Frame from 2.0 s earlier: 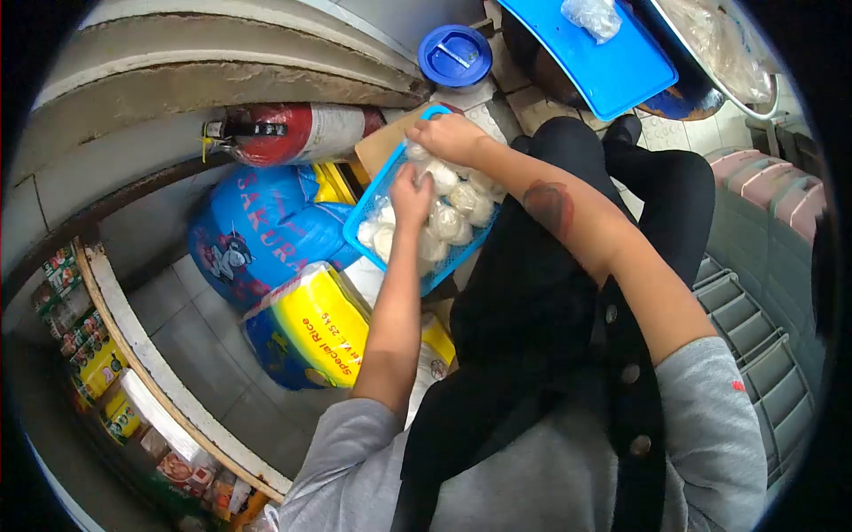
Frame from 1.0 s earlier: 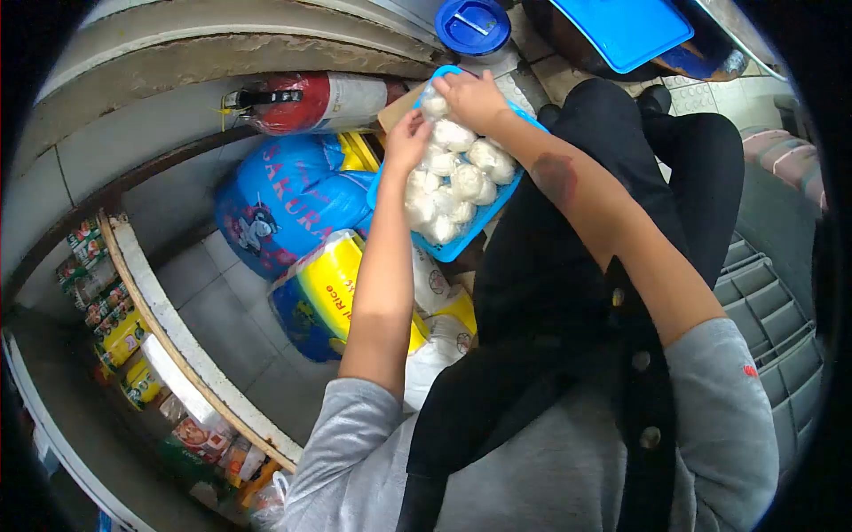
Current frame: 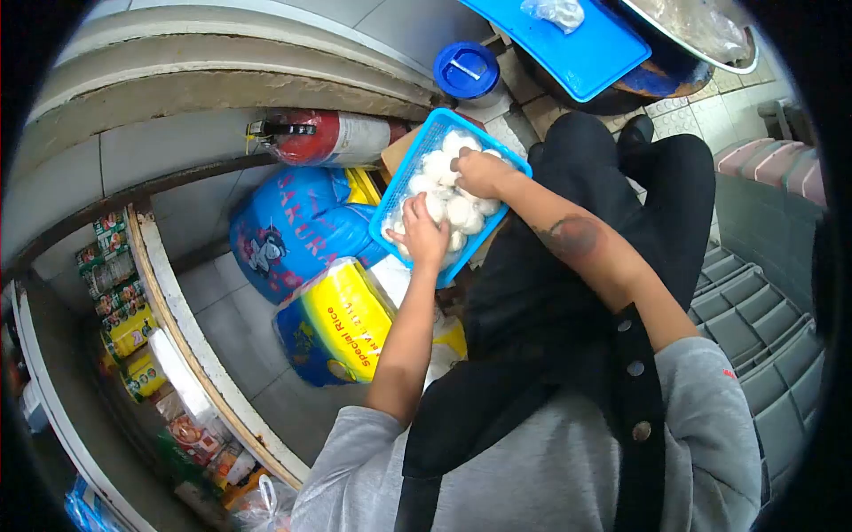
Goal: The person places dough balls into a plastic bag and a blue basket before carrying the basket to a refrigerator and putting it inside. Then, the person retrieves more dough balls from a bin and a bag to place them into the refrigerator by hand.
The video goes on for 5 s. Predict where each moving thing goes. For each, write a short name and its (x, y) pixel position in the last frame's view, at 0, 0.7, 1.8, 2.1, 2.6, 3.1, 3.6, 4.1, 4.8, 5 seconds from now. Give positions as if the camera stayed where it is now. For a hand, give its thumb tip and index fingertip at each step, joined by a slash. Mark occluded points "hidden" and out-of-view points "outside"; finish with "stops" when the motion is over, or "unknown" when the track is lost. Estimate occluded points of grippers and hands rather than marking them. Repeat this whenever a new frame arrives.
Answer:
dough ball in a long clear bag: hidden (445, 204) (623, 143) (626, 154) (625, 158) (638, 169) (626, 158) (656, 166) (648, 181) (646, 182)
left hand: (444, 222)/(423, 194) (461, 207)/(428, 191) (621, 133)/(630, 120) (615, 131)/(644, 139) (610, 125)/(648, 140) (625, 137)/(653, 147) (611, 121)/(648, 134) (642, 163)/(658, 143) (635, 152)/(656, 157) (633, 148)/(656, 162)
right hand: (462, 181)/(456, 170) (492, 201)/(483, 160) (666, 133)/(661, 115) (701, 129)/(703, 119) (736, 152)/(723, 130) (723, 149)/(722, 151) (746, 163)/(736, 141) (687, 142)/(682, 146) (688, 145)/(680, 126) (668, 159)/(660, 133)

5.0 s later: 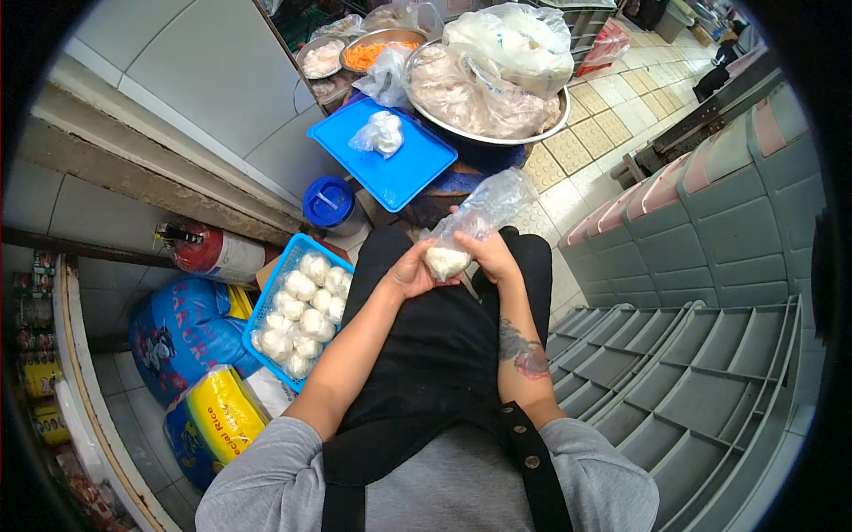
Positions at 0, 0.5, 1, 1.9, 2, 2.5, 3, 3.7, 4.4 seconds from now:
dough ball in a long clear bag: (446, 259) (452, 243) (448, 244) (455, 266) (456, 268) (459, 264) (456, 262) (453, 251) (420, 231)
left hand: (428, 235)/(458, 243) (433, 240)/(452, 231) (425, 232)/(448, 231) (440, 258)/(465, 248) (440, 264)/(466, 249) (448, 261)/(466, 244) (461, 280)/(460, 252) (460, 265)/(446, 244) (420, 226)/(417, 220)
right hand: (456, 233)/(454, 217) (465, 221)/(465, 219) (471, 217)/(468, 213) (474, 221)/(467, 219) (475, 220)/(466, 220) (478, 228)/(473, 229) (481, 228)/(478, 229) (478, 225)/(472, 227) (465, 225)/(459, 227)

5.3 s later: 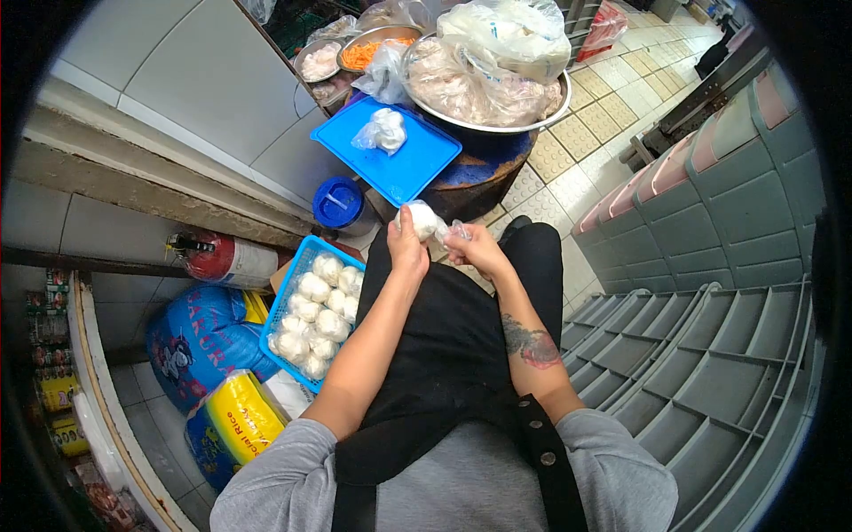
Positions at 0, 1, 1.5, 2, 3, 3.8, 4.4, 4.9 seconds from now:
dough ball in a long clear bag: (421, 221) (415, 221) (438, 224) (439, 223) (439, 234) (310, 261) stops
left hand: (399, 207)/(408, 210) (395, 212)/(402, 211) (446, 225)/(427, 216) (442, 225)/(430, 218) (436, 230)/(433, 223) (298, 255)/(294, 261) (316, 259)/(304, 254) (320, 259)/(305, 250)
right hand: (445, 238)/(444, 237) (438, 238)/(433, 237) (460, 234)/(451, 232) (469, 222)/(459, 214) (440, 235)/(438, 227) (417, 267)/(413, 248) stops

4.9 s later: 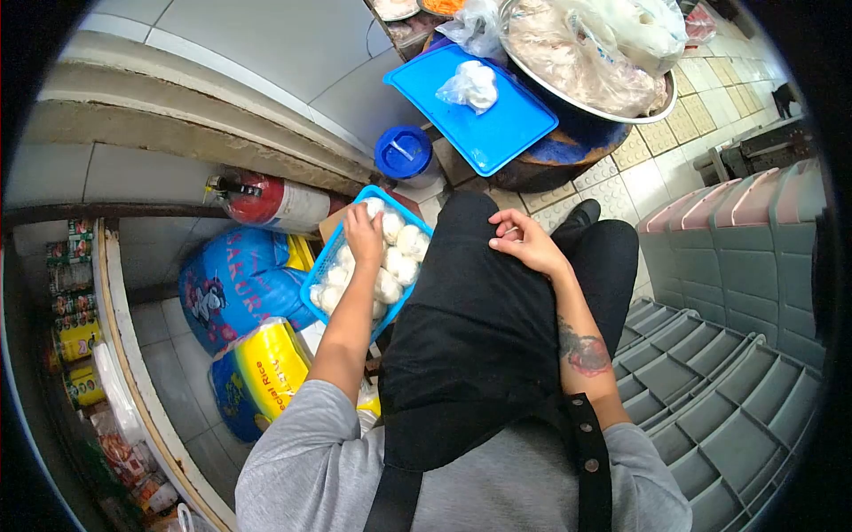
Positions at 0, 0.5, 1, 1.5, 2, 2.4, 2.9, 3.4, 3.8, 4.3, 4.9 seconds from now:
small clear bag of white dough pieces: (471, 86) (471, 86) (471, 86) (471, 86) (471, 86) (471, 86) (471, 86) (465, 76) (358, 195) (377, 218) (382, 224)
left hand: (380, 214)/(365, 203) (370, 215)/(369, 202) (377, 216)/(368, 201) (405, 224)/(380, 197) unknown
right hand: (493, 245)/(493, 225) (492, 248)/(495, 225) (492, 251)/(494, 224) (499, 249)/(503, 228) (495, 251)/(505, 233) (497, 253)/(507, 236) (497, 254)/(509, 237) stops

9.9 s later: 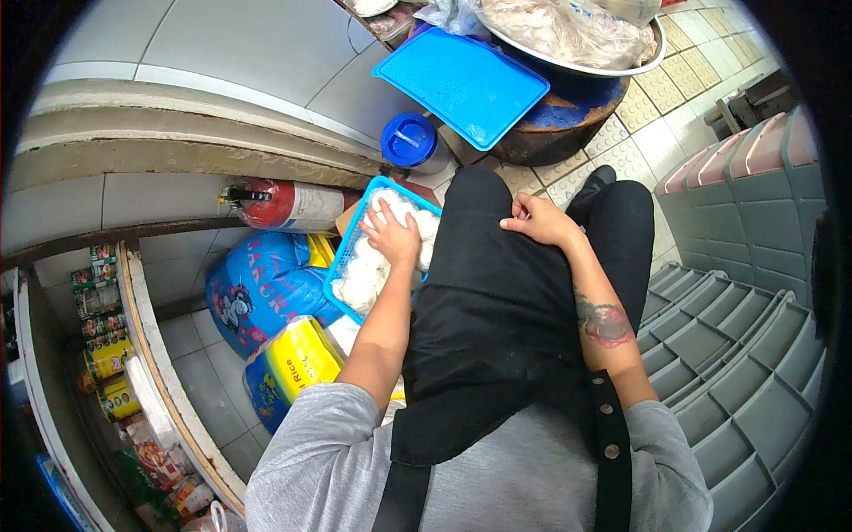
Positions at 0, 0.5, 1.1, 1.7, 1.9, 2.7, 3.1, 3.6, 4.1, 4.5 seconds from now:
blue plastic basket: (387, 255) (387, 255) (387, 255) (390, 259) (375, 263) (458, 18) outside hidden hidden hidden
left hand: (409, 216)/(381, 200) (409, 216)/(380, 200) (346, 258)/(321, 253) (349, 309)/(359, 313) (331, 317)/(343, 316) (252, 118)/(266, 99) outside unknown
right hand: (503, 226)/(520, 217) (504, 226)/(521, 218) (485, 208)/(478, 202) (416, 215)/(425, 199) (401, 217)/(408, 206) outside unknown

